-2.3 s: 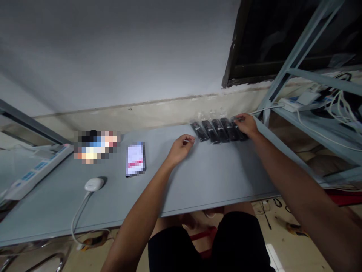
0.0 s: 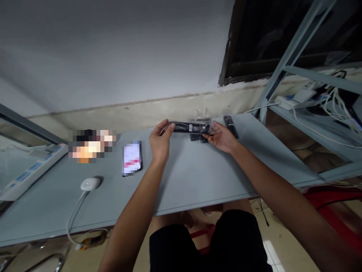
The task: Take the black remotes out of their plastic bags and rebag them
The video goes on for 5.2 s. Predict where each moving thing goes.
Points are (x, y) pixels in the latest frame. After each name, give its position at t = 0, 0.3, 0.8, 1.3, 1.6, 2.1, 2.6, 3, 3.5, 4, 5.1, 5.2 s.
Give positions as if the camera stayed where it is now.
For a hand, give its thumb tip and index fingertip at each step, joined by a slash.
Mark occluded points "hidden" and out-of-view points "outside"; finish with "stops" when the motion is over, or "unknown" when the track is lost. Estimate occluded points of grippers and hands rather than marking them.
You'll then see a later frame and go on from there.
black remote control: (191, 128) (184, 131) (186, 136) (194, 144) (198, 140) (208, 133) (207, 135) (208, 138) (201, 137) (199, 138) (186, 138) (187, 137)
clear plastic bag: (193, 128) (187, 132) (184, 136) (175, 141) (185, 141) (168, 147) (177, 151) (189, 158) stops
left hand: (174, 125)/(168, 121) (162, 121)/(162, 121) (159, 119)/(159, 120) (152, 121)/(148, 119) (184, 137)/(180, 124) (187, 148)/(191, 139) (194, 156)/(197, 144) (201, 154)/(203, 141) (193, 142)/(201, 135) (188, 143)/(197, 135) (179, 143)/(185, 135) (179, 143)/(185, 135)
right hand: (211, 121)/(210, 127) (206, 128)/(201, 132) (203, 135)/(198, 139) (206, 148)/(198, 141) (209, 143)/(202, 137) (216, 130)/(218, 130) (205, 134)/(204, 124) (205, 144)/(199, 129) (203, 140)/(205, 138) (202, 140)/(202, 136) (207, 156)/(200, 146) (208, 156)/(200, 145)

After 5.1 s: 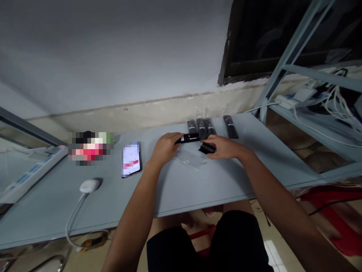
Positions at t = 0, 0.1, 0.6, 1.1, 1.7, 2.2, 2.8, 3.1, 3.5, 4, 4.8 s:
black remote control: (186, 138) (186, 137) (187, 137) (189, 137) (189, 137) (189, 137) (188, 136) (189, 137) (190, 136) (195, 138) (199, 144)
black battery cover: (208, 148) (208, 147) (210, 134) (208, 135) (208, 134) (208, 135) (208, 134) (208, 133) (207, 130) (202, 136) hidden
left hand: (179, 143)/(185, 135) (179, 143)/(185, 134) (178, 142)/(185, 135) (179, 142)/(186, 134) (179, 142)/(186, 134) (179, 142)/(186, 134) (179, 142)/(186, 134) (179, 142)/(186, 134) (181, 142)/(188, 133) (188, 145)/(195, 135) (192, 149)/(202, 141)
right hand: (207, 156)/(200, 146) (207, 156)/(200, 144) (210, 141)/(203, 130) (210, 142)/(206, 132) (210, 141)/(205, 132) (209, 141)/(205, 131) (209, 140)/(206, 128) (209, 138)/(206, 128) (209, 127)/(208, 128) (203, 133)/(206, 133) (201, 143)/(198, 142)

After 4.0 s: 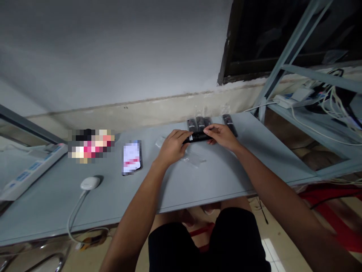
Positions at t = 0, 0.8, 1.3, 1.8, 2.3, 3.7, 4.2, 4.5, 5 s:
black remote control: (195, 137) (198, 142) (204, 122) (213, 127) (206, 129) (197, 145) (192, 172) (190, 177) (190, 173)
clear plastic bag: (186, 155) (186, 155) (186, 155) (176, 151) (178, 150) (190, 175) (191, 170) (189, 174) (190, 170)
left hand: (188, 144)/(195, 134) (192, 147)/(202, 139) (197, 157)/(200, 140) (191, 156)/(193, 143) (194, 148)/(192, 138) (192, 144)/(191, 147) (194, 141)/(193, 144) (194, 141)/(194, 143) (195, 140)/(192, 137)
right hand: (202, 131)/(205, 132) (201, 141)/(198, 140) (209, 127)/(211, 124) (208, 130)/(214, 115) (200, 134)/(208, 115) (199, 140)/(199, 127) (195, 145)/(198, 151) (195, 147)/(198, 153) (197, 139)/(196, 136)

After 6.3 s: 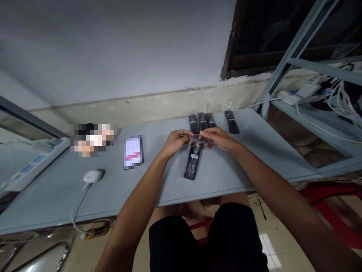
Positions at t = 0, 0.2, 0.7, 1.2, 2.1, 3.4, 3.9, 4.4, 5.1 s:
black remote control: (193, 160) (195, 160) (216, 135) (222, 124) (223, 118) stops
clear plastic bag: (193, 157) (195, 156) (216, 133) (221, 122) (222, 117) stops
black remote control: (211, 120) (211, 120) (211, 120) (211, 120) (205, 128) (185, 118) (190, 123) (194, 128) (197, 132)
clear plastic bag: (210, 119) (210, 119) (210, 119) (210, 119) (206, 126) (191, 119) (192, 125) (189, 127) (185, 133)
left hand: (191, 139)/(193, 137) (194, 137)/(194, 136) (192, 135)/(191, 135) (196, 139)/(196, 141) (196, 140)/(197, 142) (176, 120)/(172, 117) (170, 117)/(169, 115) (161, 115)/(157, 114) (173, 124)/(166, 115)
right hand: (200, 134)/(200, 140) (196, 144)/(201, 139) (214, 125)/(213, 118) (220, 114)/(220, 115) (207, 124)/(214, 116) (214, 112)/(210, 119) (207, 123)/(203, 126) (206, 128)/(200, 129) (202, 136)/(198, 131)

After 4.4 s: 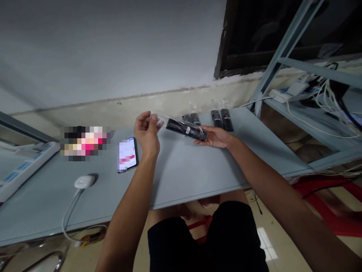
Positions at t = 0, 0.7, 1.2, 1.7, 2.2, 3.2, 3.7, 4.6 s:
black remote control: (187, 130) (185, 134) (189, 135) (190, 138) (193, 135) (223, 118) (213, 123) (196, 131)
clear plastic bag: (182, 128) (178, 134) (169, 141) (167, 141) (160, 144) (176, 139) (176, 142) (178, 148)
left hand: (155, 116)/(151, 115) (168, 125)/(160, 116) (184, 144)/(187, 129) (185, 146)/(188, 131) (181, 145)/(184, 133) (179, 143)/(182, 137) (187, 145)/(187, 140) (190, 139)/(195, 129)
right hand: (201, 128)/(195, 129) (198, 136)/(193, 131) (198, 139)/(194, 130) (198, 144)/(194, 135) (206, 140)/(205, 129) (225, 102)/(221, 103) unknown

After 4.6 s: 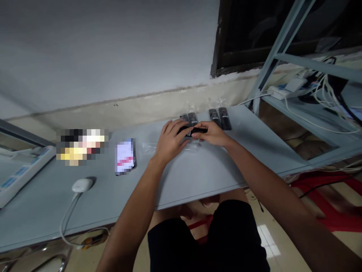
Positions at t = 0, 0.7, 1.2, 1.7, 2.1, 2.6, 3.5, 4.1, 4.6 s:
black remote control: (192, 131) (191, 130) (179, 131) (180, 131) (180, 132) (180, 131) (180, 131) (179, 130) (189, 134)
black battery cover: hidden hidden (197, 124) (199, 127) (198, 128) (198, 127) (198, 127) (197, 125) (196, 132)
left hand: (189, 138)/(193, 128) (180, 137)/(185, 127) (174, 136)/(179, 126) (174, 136)/(179, 126) (174, 136)/(179, 127) (175, 136)/(179, 127) (175, 136)/(179, 128) (173, 136)/(178, 127) (183, 139)/(189, 130)
right hand: (192, 136)/(193, 131) (195, 132)/(198, 130) (201, 126)/(194, 120) (199, 134)/(195, 124) (198, 135)/(195, 125) (199, 135)/(196, 124) (199, 135)/(197, 125) (198, 130)/(197, 122) (197, 128)/(195, 131)

